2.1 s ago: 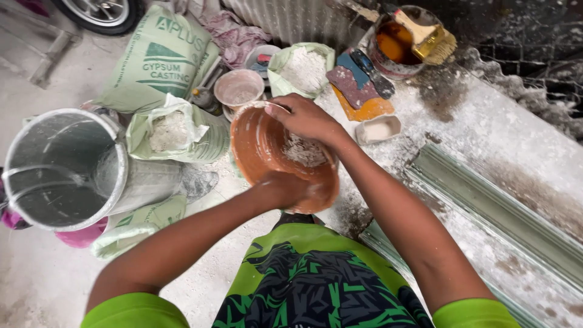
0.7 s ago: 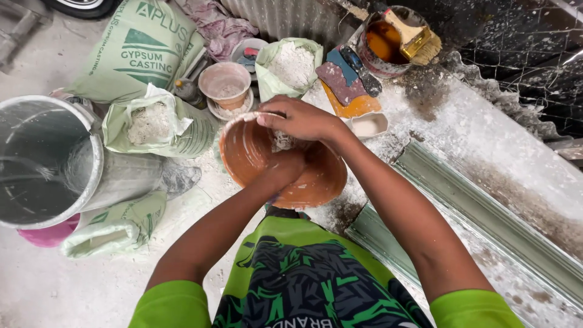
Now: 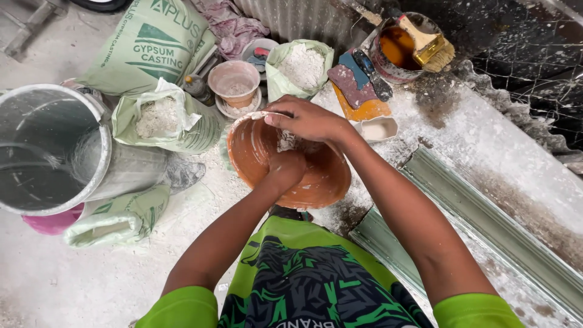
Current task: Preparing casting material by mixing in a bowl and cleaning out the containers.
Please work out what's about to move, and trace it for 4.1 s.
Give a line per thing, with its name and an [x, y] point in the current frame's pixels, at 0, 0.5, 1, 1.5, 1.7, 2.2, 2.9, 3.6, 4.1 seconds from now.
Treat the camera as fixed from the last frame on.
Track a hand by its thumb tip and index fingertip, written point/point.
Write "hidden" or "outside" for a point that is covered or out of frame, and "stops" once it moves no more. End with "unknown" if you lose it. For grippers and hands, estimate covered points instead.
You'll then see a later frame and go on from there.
orange plastic mixing bowl: [289, 160] [286, 159] [283, 155] [281, 154] [281, 153] [283, 155] [289, 148] [289, 146] [293, 149]
scraper with purple and yellow handle: hidden hidden hidden hidden hidden hidden [260, 111] [277, 139] [266, 135]
left hand: [299, 165]/[297, 165] [290, 159]/[290, 157] [279, 140]/[281, 130] [285, 155]/[280, 152] [265, 146]/[263, 143] [243, 133]/[243, 135] [255, 123]/[250, 119] [285, 123]/[291, 123] [272, 119]/[276, 126]
right hand: [266, 120]/[265, 113] [266, 117]/[265, 109] [262, 110]/[265, 103] [261, 108]/[263, 101] [262, 102]/[264, 101] [258, 99]/[261, 96] [274, 92]/[273, 94] [285, 92]/[281, 97] [286, 97]/[285, 94]

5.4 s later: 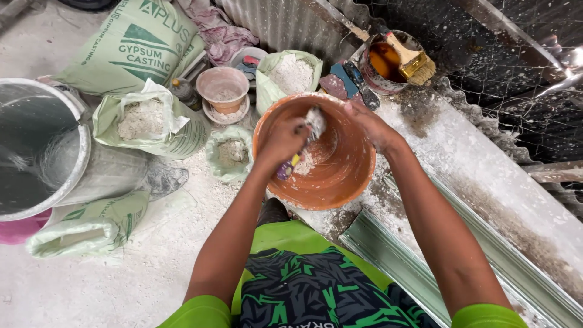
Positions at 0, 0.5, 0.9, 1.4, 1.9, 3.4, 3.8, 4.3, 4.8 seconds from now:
orange plastic mixing bowl: [314, 150] [319, 159] [319, 151] [317, 170] [354, 187] [316, 168] [313, 167] [306, 169] [344, 182]
scraper with purple and yellow handle: [301, 148] [325, 154] [321, 173] [311, 188] [277, 164] [285, 173] [283, 172] [277, 149] [268, 118]
left hand: [311, 133]/[314, 135] [328, 158]/[337, 151] [330, 158]/[330, 160] [327, 175]/[323, 176] [294, 146]/[299, 150] [313, 173]/[309, 173] [315, 168]/[314, 166] [302, 158]/[299, 157] [288, 120]/[289, 109]
right hand: [344, 108]/[341, 104] [361, 122]/[357, 116] [364, 126]/[367, 107] [349, 149]/[348, 127] [398, 189]/[404, 166] [328, 128]/[321, 118] [319, 127]/[314, 114] [306, 136]/[300, 119] [393, 171]/[390, 156]

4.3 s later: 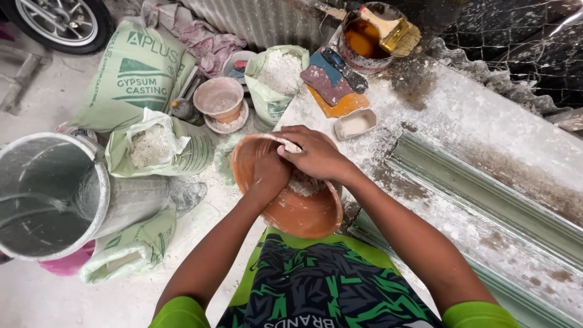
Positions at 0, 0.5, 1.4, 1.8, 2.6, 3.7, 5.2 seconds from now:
orange plastic mixing bowl: [288, 184] [333, 186] [267, 217] [212, 177] [230, 139] [345, 174] [339, 172]
scraper with purple and yellow handle: [270, 158] [250, 131] [347, 109] stops
wide paintbrush with wooden handle: [390, 30] [390, 30] [390, 30] [390, 30] [390, 30] [390, 30] [413, 20]
left hand: [292, 166]/[289, 164] [258, 141]/[259, 128] [229, 207]/[239, 200] [145, 211]/[163, 202] [245, 162]/[222, 128] [319, 127]/[325, 116] [410, 30]/[405, 22]
right hand: [280, 152]/[272, 135] [380, 167]/[376, 150] [321, 159]/[300, 147] [266, 145]/[251, 149] [283, 139]/[270, 135] [389, 195]/[391, 178] [386, 170]/[390, 151]

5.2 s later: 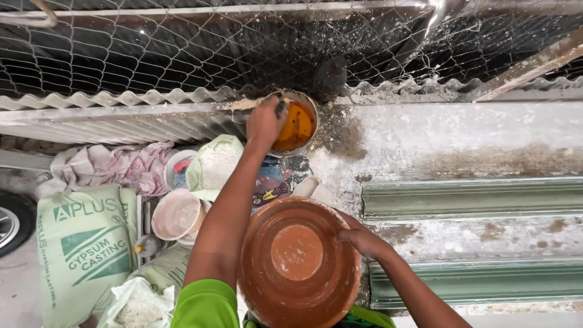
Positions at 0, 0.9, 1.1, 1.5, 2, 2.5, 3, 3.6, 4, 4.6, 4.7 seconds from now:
orange plastic mixing bowl: [299, 261] [284, 255] [273, 254] [250, 282] [248, 288] [245, 281] [249, 275] [245, 277] [240, 279] [248, 284] [260, 284]
wide paintbrush with wooden handle: [281, 106] [227, 117] [181, 200] [237, 286] [259, 267] [256, 291] [278, 306] [240, 269] [241, 300] [266, 299] [268, 288]
left hand: [285, 110]/[277, 104] [216, 121]/[220, 115] [178, 198]/[181, 173] [250, 278]/[240, 274] [254, 262]/[252, 257] [254, 282]/[243, 272] [284, 298]/[275, 287] [250, 263]/[248, 262] [253, 287]/[244, 280] [280, 297]/[273, 288] [275, 287]/[267, 277]
right hand: [338, 237]/[332, 210] [330, 246]/[328, 229] [323, 248]/[316, 221] [304, 286]/[281, 249] [309, 293]/[284, 264] [300, 288]/[288, 256] [305, 285]/[298, 242] [306, 287]/[289, 249] [302, 288]/[290, 249] [307, 292]/[290, 248] [312, 290]/[284, 246]

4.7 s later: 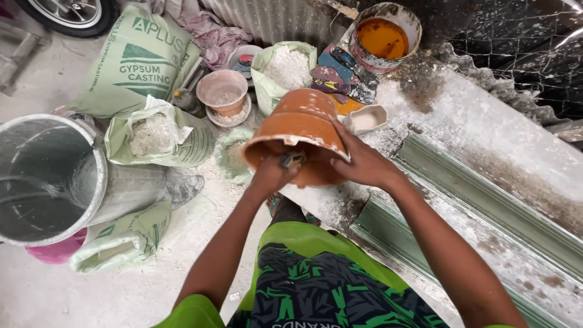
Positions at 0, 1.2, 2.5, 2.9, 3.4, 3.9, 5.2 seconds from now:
orange plastic mixing bowl: [298, 138] [285, 139] [284, 136] [285, 136] [284, 139] [288, 135] [308, 163]
wide paintbrush with wooden handle: [293, 159] [256, 163] [265, 163] [276, 177] [287, 154] [305, 171] [334, 178]
left hand: [298, 163]/[296, 154] [278, 170]/[274, 161] [274, 166]/[274, 151] [283, 174]/[283, 159] [288, 146]/[282, 137] [308, 170]/[304, 164] [333, 166]/[330, 159]
right hand: [337, 169]/[337, 118] [327, 175]/[332, 135] [325, 175]/[338, 138] [318, 174]/[327, 148] [330, 178]/[335, 131] [329, 178]/[340, 139] [314, 134]/[301, 136]

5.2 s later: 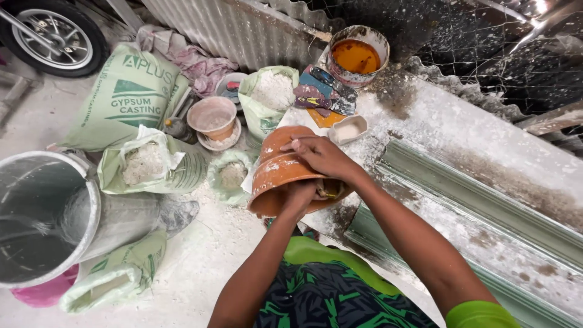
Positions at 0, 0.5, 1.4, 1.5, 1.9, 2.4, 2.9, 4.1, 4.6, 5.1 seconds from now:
orange plastic mixing bowl: [293, 171] [296, 161] [280, 167] [277, 166] [277, 172] [256, 152] [259, 144] [321, 175] [416, 226] outside
wide paintbrush with wooden handle: [323, 190] [300, 178] [298, 175] [294, 169] [288, 167] [240, 135] [237, 103] [396, 45] [396, 45] hidden
left hand: [321, 177]/[318, 171] [310, 174]/[308, 170] [291, 169]/[293, 161] [296, 162]/[294, 154] [278, 159]/[279, 155] [245, 146]/[245, 131] [235, 120]/[244, 108] [358, 46]/[358, 56] [444, 156]/[432, 162] outside
right hand: [297, 143]/[286, 146] [296, 146]/[282, 135] [262, 130]/[257, 124] [262, 127]/[256, 123] [260, 123]/[256, 125] [241, 101]/[234, 109] [281, 86]/[272, 96] [361, 190]/[363, 174] [434, 256]/[423, 236] outside

